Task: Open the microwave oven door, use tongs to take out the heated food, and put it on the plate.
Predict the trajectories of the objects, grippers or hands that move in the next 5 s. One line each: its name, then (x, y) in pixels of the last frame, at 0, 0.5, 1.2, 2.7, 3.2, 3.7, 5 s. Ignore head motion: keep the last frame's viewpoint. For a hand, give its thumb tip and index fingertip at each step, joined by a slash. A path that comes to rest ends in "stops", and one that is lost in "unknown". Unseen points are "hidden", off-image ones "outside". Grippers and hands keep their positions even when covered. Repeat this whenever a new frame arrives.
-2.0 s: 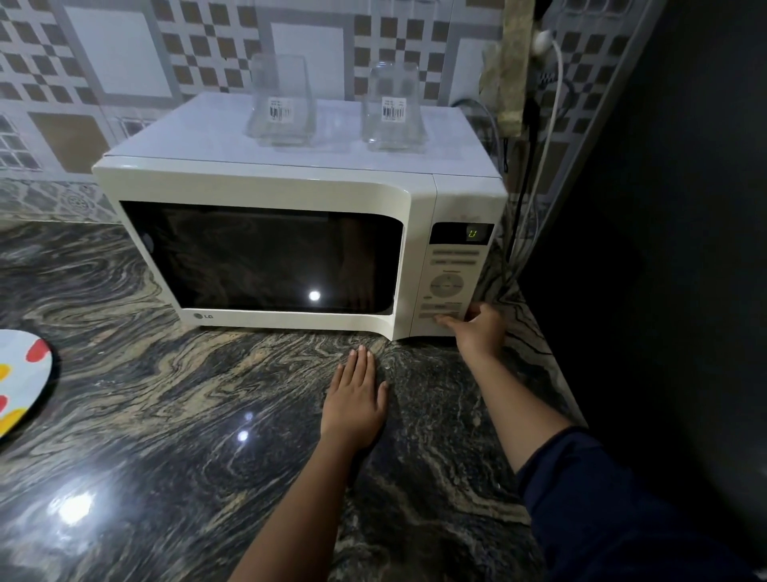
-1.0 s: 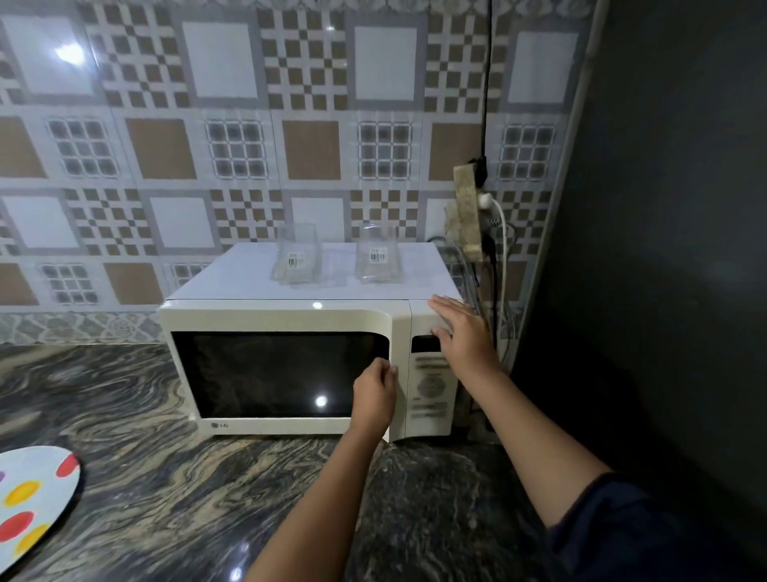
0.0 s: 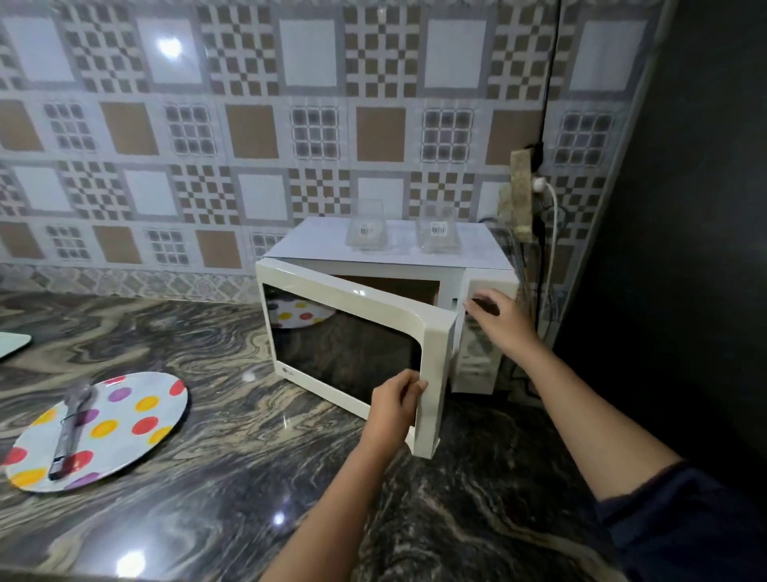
white microwave door with dark window: (348, 352) (273, 386) (195, 397) (204, 388) stops
white polka-dot plate: (98, 430) (98, 430) (98, 430) (144, 439) (137, 439) (79, 471) outside
metal tongs: (69, 430) (69, 430) (69, 430) (69, 430) (66, 429) outside outside
left hand: (422, 381)/(424, 397) (298, 460)/(314, 464) (85, 490)/(122, 459) (39, 440)/(49, 427) (36, 431)/(45, 409) outside outside
right hand: (464, 300)/(469, 291) (306, 399)/(292, 384) (62, 445)/(79, 398) (162, 422)/(176, 418) (164, 421)/(179, 412) (112, 452)/(141, 432) unknown

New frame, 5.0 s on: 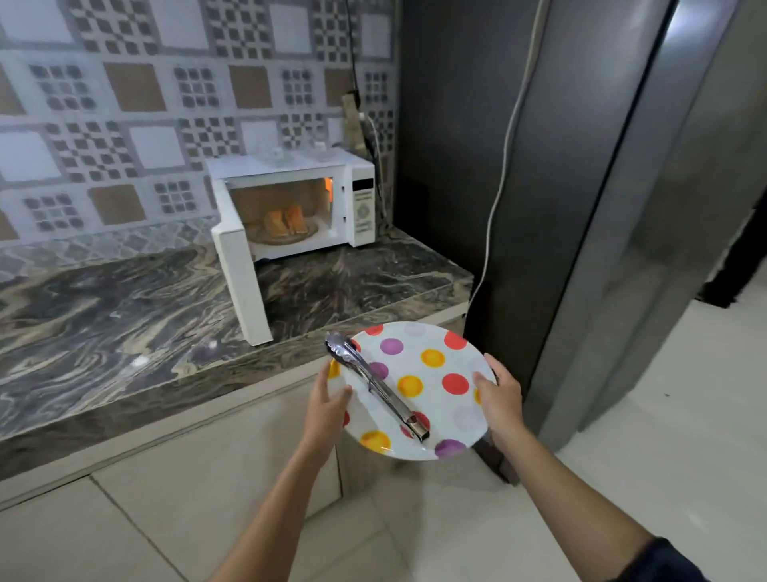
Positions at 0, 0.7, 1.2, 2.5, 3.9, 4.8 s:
white polka-dot plate: (411, 389) (439, 299) (378, 276) (341, 278) stops
metal tongs: (376, 386) (416, 298) (360, 281) (325, 284) (319, 246) (323, 253)
left hand: (349, 388)/(340, 360) (392, 293)/(384, 283) (342, 279)/(331, 275) (308, 286)/(296, 280) (309, 233)/(314, 238) (304, 232)/(306, 231)
right hand: (476, 376)/(481, 355) (479, 288)/(485, 284) (407, 262)/(409, 260) (370, 263)/(376, 264) (330, 244)/(330, 249) (328, 254)/(333, 261)

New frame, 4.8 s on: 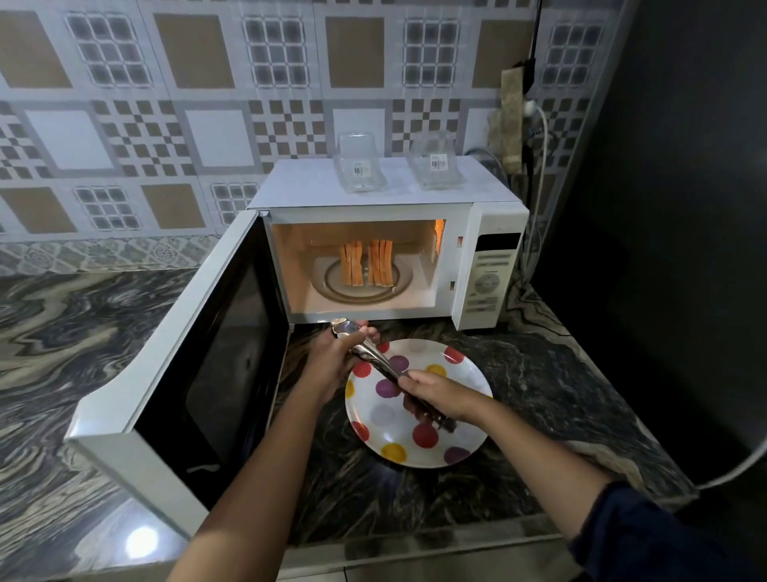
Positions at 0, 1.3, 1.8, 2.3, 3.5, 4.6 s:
metal tongs: (389, 371) (375, 277) (375, 272) (378, 279) (468, 414) (381, 308)
toasted sandwich: (381, 263) (381, 263) (381, 257) (388, 265) (465, 384) (465, 377)
left hand: (364, 328)/(369, 324) (333, 386)/(324, 361) (335, 385)/(324, 360) (335, 385)/(325, 361) (337, 426)/(324, 400) (334, 394)/(324, 372)
right hand: (396, 378)/(401, 395) (386, 289)/(396, 288) (390, 278)/(390, 285) (385, 289)/(394, 293) (468, 436)/(490, 432) (378, 319)/(406, 310)

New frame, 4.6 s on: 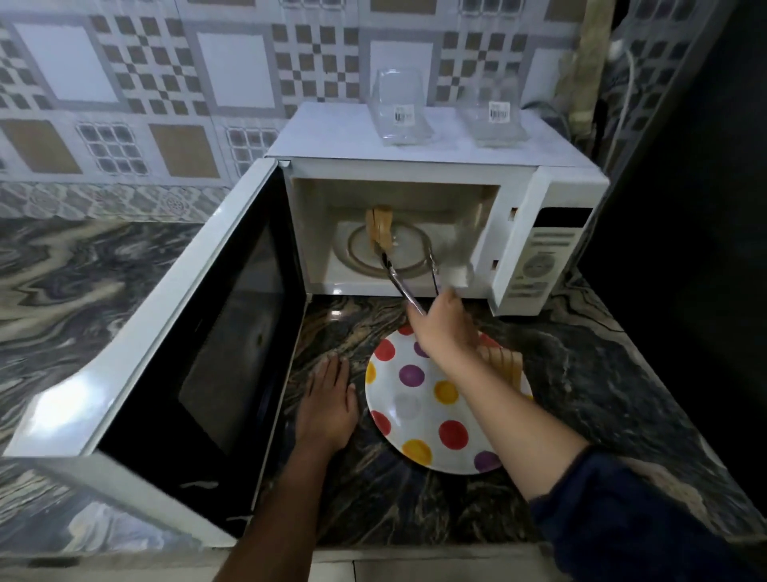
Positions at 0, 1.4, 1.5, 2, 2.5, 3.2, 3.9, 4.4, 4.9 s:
metal tongs: (413, 286) (398, 265) (404, 284) (446, 408) (472, 412) (495, 447) (628, 427) (564, 409) (510, 385)
toasted sandwich: (380, 228) (394, 244) (403, 262) (441, 375) (469, 377) stops
left hand: (354, 379)/(343, 351) (349, 380)/(341, 351) (351, 395)/(339, 364) (360, 473)/(341, 427) (361, 488)/(342, 439) (370, 510)/(351, 464) (590, 396)/(613, 390) (460, 355)/(470, 337) (433, 357)/(431, 331)
right hand: (409, 299)/(442, 291) (398, 279)/(417, 278) (408, 303)/(427, 304) (447, 435)/(471, 424) (472, 439)/(498, 432) (504, 493)/(532, 467) (720, 542)/(681, 537) (726, 527)/(710, 490) (631, 469)/(610, 427)

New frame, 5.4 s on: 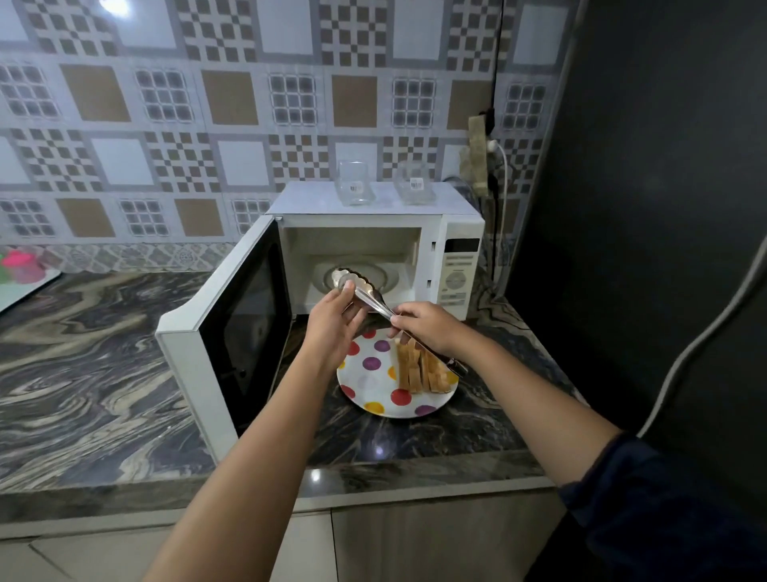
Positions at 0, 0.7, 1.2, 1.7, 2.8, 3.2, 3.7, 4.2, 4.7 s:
white polka-dot plate: (397, 372) (397, 372) (397, 372) (397, 372) (397, 374) (397, 378) (407, 390) (405, 470) outside
metal tongs: (389, 314) (369, 357) (376, 360) (387, 366) (391, 382) (391, 381) (401, 394) (407, 489) outside
toasted sandwich: (436, 370) (436, 370) (436, 370) (436, 370) (436, 370) (437, 363) (450, 375) (466, 437) outside
toasted sandwich: (410, 366) (410, 366) (410, 366) (410, 366) (410, 366) (411, 364) (421, 376) (427, 450) outside
left hand: (353, 283)/(361, 286) (328, 387)/(321, 373) (327, 388)/(320, 370) (328, 389)/(320, 371) (345, 373)/(338, 367) (341, 373)/(336, 374) (349, 382)/(344, 370) (329, 503)/(317, 475) outside
right hand: (390, 317)/(384, 322) (371, 355)/(381, 357) (375, 365)/(377, 354) (388, 360)/(388, 348) (460, 365)/(459, 366) (458, 364)/(457, 366) (469, 374)/(464, 364) (477, 420)/(463, 404) (359, 538)/(336, 515)

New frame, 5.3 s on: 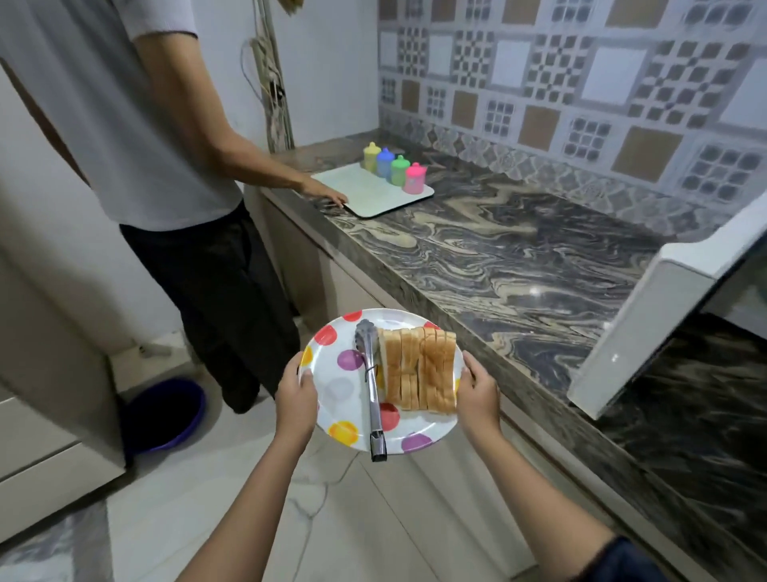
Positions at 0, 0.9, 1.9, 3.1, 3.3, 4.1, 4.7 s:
white microwave door with dark window: (677, 306) (677, 306) (677, 306) (731, 307) outside outside outside
white polka-dot plate: (381, 379) (480, 262) (510, 273) (517, 264) stops
metal tongs: (373, 389) (470, 251) (502, 240) (502, 240) (502, 240) hidden hidden
toasted sandwich: (437, 370) (517, 252) (542, 269) stops
toasted sandwich: (400, 368) (493, 246) (522, 259) stops
left hand: (306, 367)/(313, 350) (434, 235)/(438, 231) (466, 240)/(476, 244) outside outside outside outside
right hand: (468, 368)/(459, 350) (541, 262)/(540, 258) (558, 296)/(571, 288) outside outside outside outside

